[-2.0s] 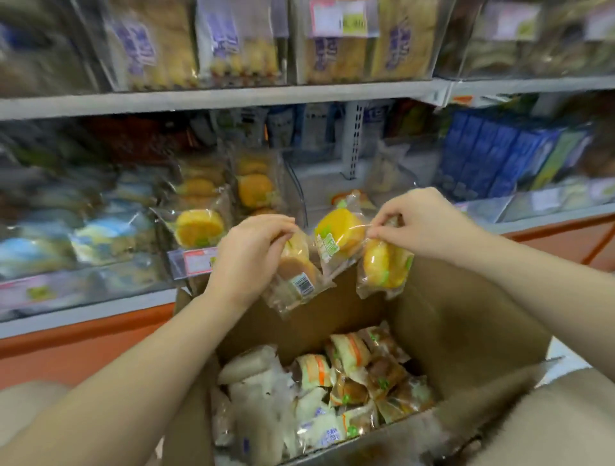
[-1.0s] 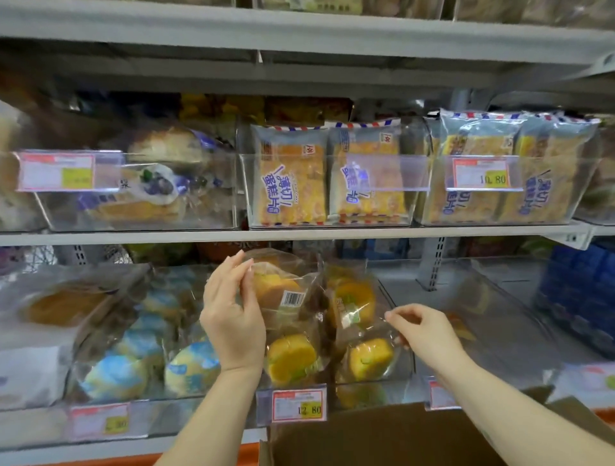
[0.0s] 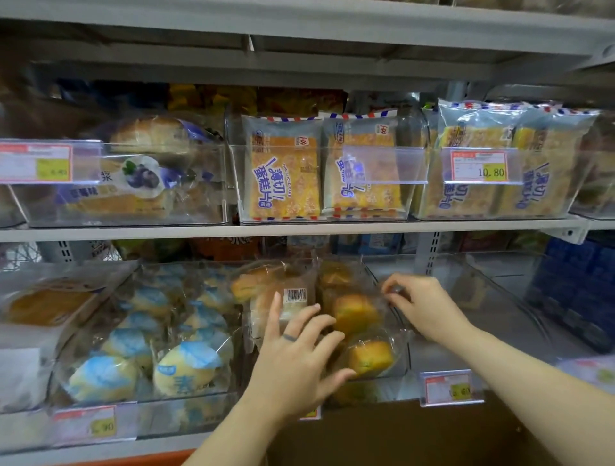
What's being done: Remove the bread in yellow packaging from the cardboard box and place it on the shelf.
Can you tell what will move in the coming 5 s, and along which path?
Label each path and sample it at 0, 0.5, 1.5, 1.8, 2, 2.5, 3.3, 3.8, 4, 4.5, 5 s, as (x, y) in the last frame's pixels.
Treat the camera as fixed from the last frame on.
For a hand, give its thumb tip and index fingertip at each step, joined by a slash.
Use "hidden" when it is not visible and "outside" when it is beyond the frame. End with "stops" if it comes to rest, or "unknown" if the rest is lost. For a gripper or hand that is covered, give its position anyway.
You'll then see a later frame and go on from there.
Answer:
yellow bread in clear wrapper: (276, 307) (276, 307) (276, 307) (276, 307) (276, 307) (276, 307) (272, 291) (293, 308) (292, 311) (301, 291) (393, 303)
left hand: (349, 367)/(335, 338) (342, 342)/(333, 321) (338, 375)/(343, 339) (337, 370)/(344, 338) (333, 363)/(338, 335) (330, 352)/(331, 319) (263, 322)/(239, 296) (268, 322)/(255, 302) (286, 336)/(269, 313) (287, 330)/(256, 335) (317, 353)/(299, 340)
right hand: (388, 295)/(379, 292) (381, 343)/(372, 306) (363, 303)/(350, 275) (366, 312)/(348, 300) (369, 312)/(344, 301) (353, 353)/(352, 328) (293, 273)/(302, 258) (319, 330)/(322, 323) (304, 302)/(313, 267) (293, 306)/(303, 260) (390, 323)/(399, 275)

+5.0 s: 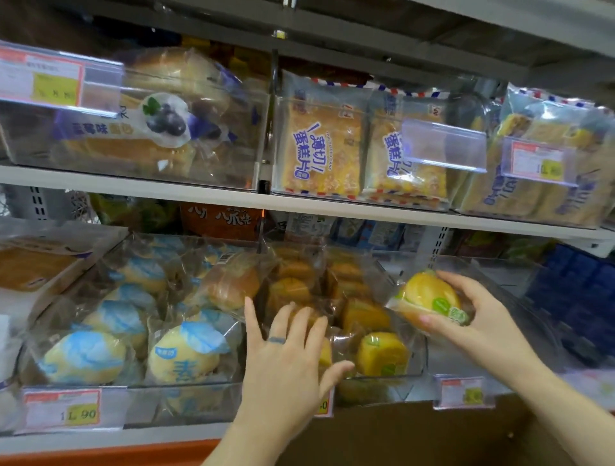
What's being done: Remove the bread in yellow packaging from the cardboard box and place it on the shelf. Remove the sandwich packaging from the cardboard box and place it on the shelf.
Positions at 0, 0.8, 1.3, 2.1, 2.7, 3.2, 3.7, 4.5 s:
yellow bread in clear wrapper: (429, 299) (410, 303) (330, 275) (358, 293) (414, 308) (418, 278) (347, 247) (304, 252)
yellow bread in clear wrapper: (231, 282) (231, 282) (235, 264) (317, 326) (355, 305) (328, 294) (306, 292) (297, 288)
left hand: (340, 346)/(313, 331) (306, 296)/(289, 279) (246, 272)/(225, 236) (348, 293)/(343, 265) (407, 316)/(341, 233) (358, 304)/(341, 239) (342, 325)/(325, 304) (337, 320)/(318, 290)
right hand: (419, 320)/(432, 270) (396, 326)/(409, 270) (319, 295)/(326, 240) (364, 312)/(349, 250) (413, 315)/(421, 243) (408, 297)/(426, 255) (337, 260)/(353, 224) (320, 263)/(316, 234)

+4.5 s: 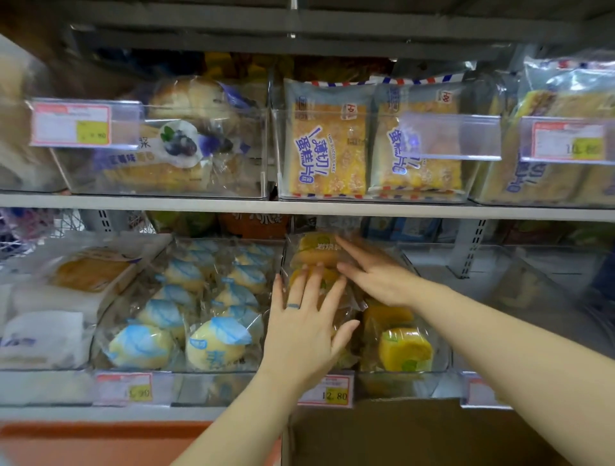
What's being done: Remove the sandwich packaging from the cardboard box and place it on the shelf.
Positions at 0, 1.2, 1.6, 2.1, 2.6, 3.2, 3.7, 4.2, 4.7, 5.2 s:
yellow bread in clear wrapper: hidden hidden hidden hidden outside outside outside outside (489, 401) (494, 366)
orange-striped sandwich pack: hidden outside outside outside outside outside outside outside (493, 329) (505, 350)
left hand: (351, 316)/(335, 287) outside outside outside outside outside outside outside/(505, 450) (499, 368)/(462, 338) (499, 332)/(444, 320)
right hand: (336, 260)/(332, 232) outside outside outside outside outside outside outside/(556, 443) (550, 362)/(540, 315) (501, 412)/(505, 337)

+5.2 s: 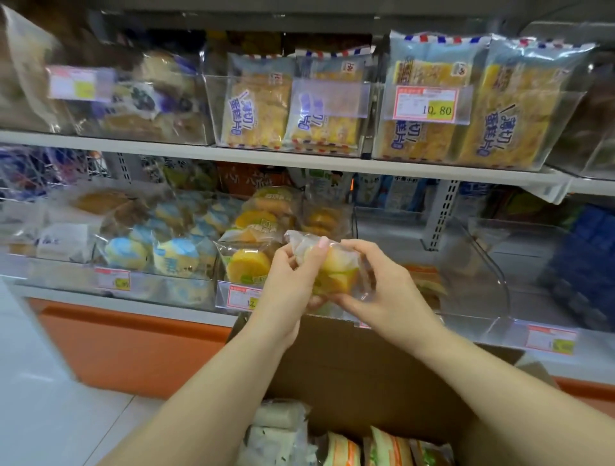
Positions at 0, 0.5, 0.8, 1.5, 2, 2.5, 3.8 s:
yellow bread in clear wrapper: (330, 267) (297, 253) (301, 241) (283, 200) (317, 228) (304, 236) (304, 222)
left hand: (328, 239)/(315, 240) (291, 261)/(266, 225) (296, 247)/(274, 211) (263, 199)/(254, 178) (285, 252)/(275, 217) (286, 267)/(275, 240) (287, 210)/(288, 195)
right hand: (327, 296)/(335, 244) (298, 277)/(327, 204) (293, 273)/(298, 208) (281, 222)/(283, 181) (313, 242)/(311, 203) (281, 253)/(294, 209) (304, 245)/(288, 196)

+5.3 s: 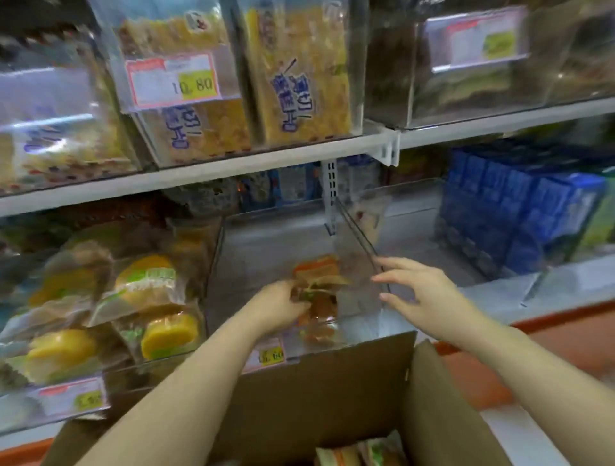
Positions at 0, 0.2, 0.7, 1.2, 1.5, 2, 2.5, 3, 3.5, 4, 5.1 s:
orange-striped sandwich pack: (319, 312) (322, 310) (324, 282) (360, 208) (376, 207) (374, 209) (361, 210) (320, 257) (321, 261) (319, 262) (319, 253)
orange-striped sandwich pack: (318, 272) (318, 272) (318, 272) (318, 272) (325, 272) (316, 255) (333, 241) (327, 240) (323, 240) (320, 240) (317, 237)
left hand: (313, 301)/(310, 287) (336, 320)/(330, 293) (333, 300)/(316, 255) (320, 216)/(300, 196) (314, 288)/(308, 254) (315, 244)/(295, 234) (345, 189)/(323, 159) (316, 251)/(298, 225) (328, 270)/(325, 250) (322, 271)/(310, 226) (323, 263)/(281, 218)
right hand: (375, 292)/(363, 274) (380, 278)/(367, 264) (364, 257)/(355, 238) (363, 216)/(370, 197) (377, 207)/(386, 203) (378, 207)/(382, 204) (362, 218)/(371, 192) (361, 243)/(359, 224) (364, 238)/(355, 228) stops

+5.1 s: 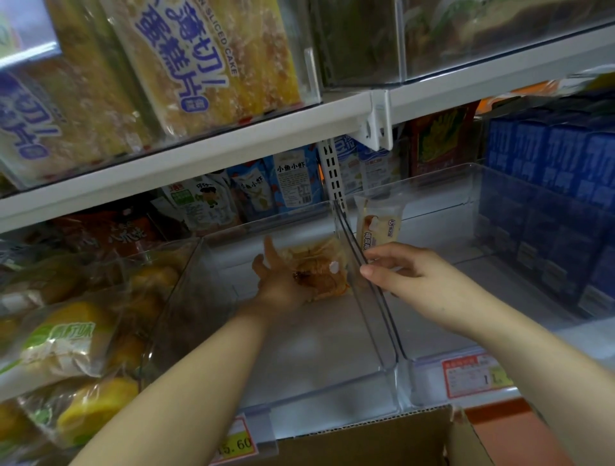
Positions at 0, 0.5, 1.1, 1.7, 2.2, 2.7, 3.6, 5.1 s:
pair of orange-striped sandwich packs: hidden hidden outside outside outside outside outside (236, 345)
pair of orange-striped sandwich packs: hidden hidden outside outside outside outside outside (236, 342)
left hand: (323, 287)/(269, 233) (320, 282)/(266, 233) outside outside outside outside outside (177, 309)/(199, 287)
right hand: (362, 265)/(354, 247) (359, 265)/(356, 242) outside outside outside outside outside (227, 332)/(260, 298)

